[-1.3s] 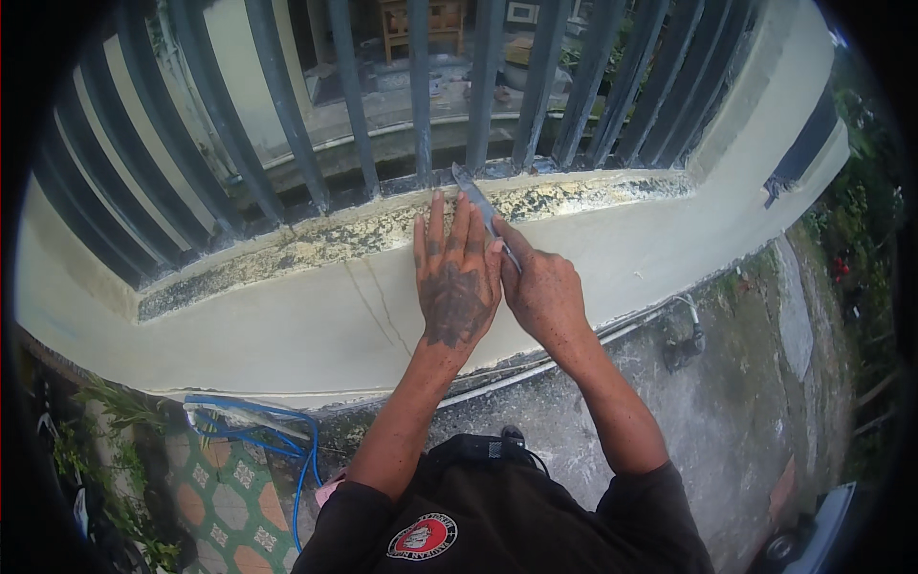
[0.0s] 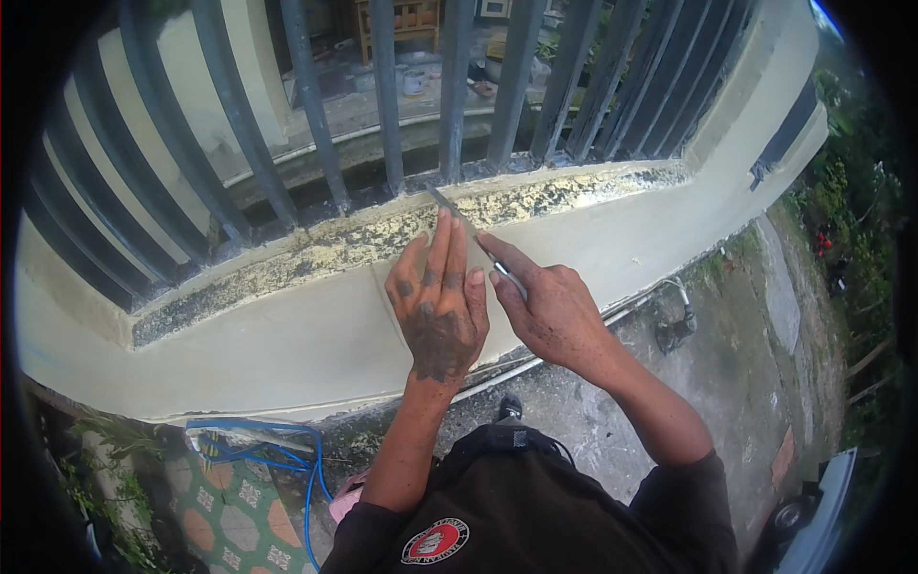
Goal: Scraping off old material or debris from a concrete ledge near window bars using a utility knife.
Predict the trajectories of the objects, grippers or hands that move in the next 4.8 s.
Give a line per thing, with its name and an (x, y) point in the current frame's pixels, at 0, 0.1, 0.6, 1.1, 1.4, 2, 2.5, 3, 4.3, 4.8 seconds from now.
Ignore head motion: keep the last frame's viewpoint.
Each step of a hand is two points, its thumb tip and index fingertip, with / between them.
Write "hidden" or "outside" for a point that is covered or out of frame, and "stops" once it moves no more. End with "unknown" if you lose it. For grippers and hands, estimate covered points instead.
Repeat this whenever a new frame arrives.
metal knife with a light grey handle: (482, 244) (470, 246) (477, 222) (475, 213) (475, 205) (487, 212) (471, 206) (466, 200) (468, 212) (482, 198)
left hand: (478, 267)/(460, 224) (458, 262)/(441, 222) (462, 226)/(445, 193) (462, 237)/(443, 200) (458, 221)/(448, 185) (473, 248)/(469, 189) (458, 253)/(454, 189) (457, 248)/(446, 186) (461, 265)/(438, 204) (480, 243)/(454, 185)
right hand: (505, 278)/(496, 242) (486, 275)/(479, 237) (492, 236)/(482, 215) (489, 233)/(483, 211) (492, 226)/(488, 206) (494, 212)/(509, 232) (498, 231)/(510, 237) (481, 218)/(492, 221) (504, 251)/(502, 226) (506, 230)/(507, 207)

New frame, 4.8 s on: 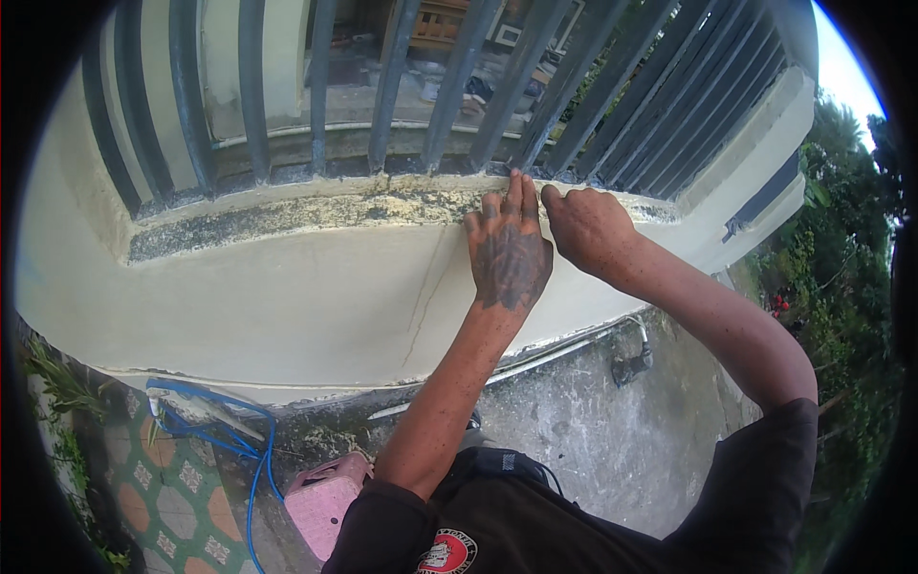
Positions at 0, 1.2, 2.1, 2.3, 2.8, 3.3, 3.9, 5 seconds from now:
metal knife with a light grey handle: (542, 195) (476, 220) (495, 212) (506, 205) (495, 246) (437, 213) (430, 181) (541, 269)
left hand: (530, 233)/(521, 179) (451, 236)/(461, 186) (473, 204)/(481, 178) (475, 196)/(480, 172) (467, 264)/(474, 231) (424, 305)/(425, 288) (401, 335)/(399, 320) (378, 551)/(385, 555)
right hand: (558, 225)/(561, 207) (466, 212)/(465, 235) (482, 213)/(495, 239) (489, 200)/(502, 228) (503, 265)/(511, 281) (458, 254)/(456, 229) (460, 208)/(467, 207) (543, 277)/(530, 289)

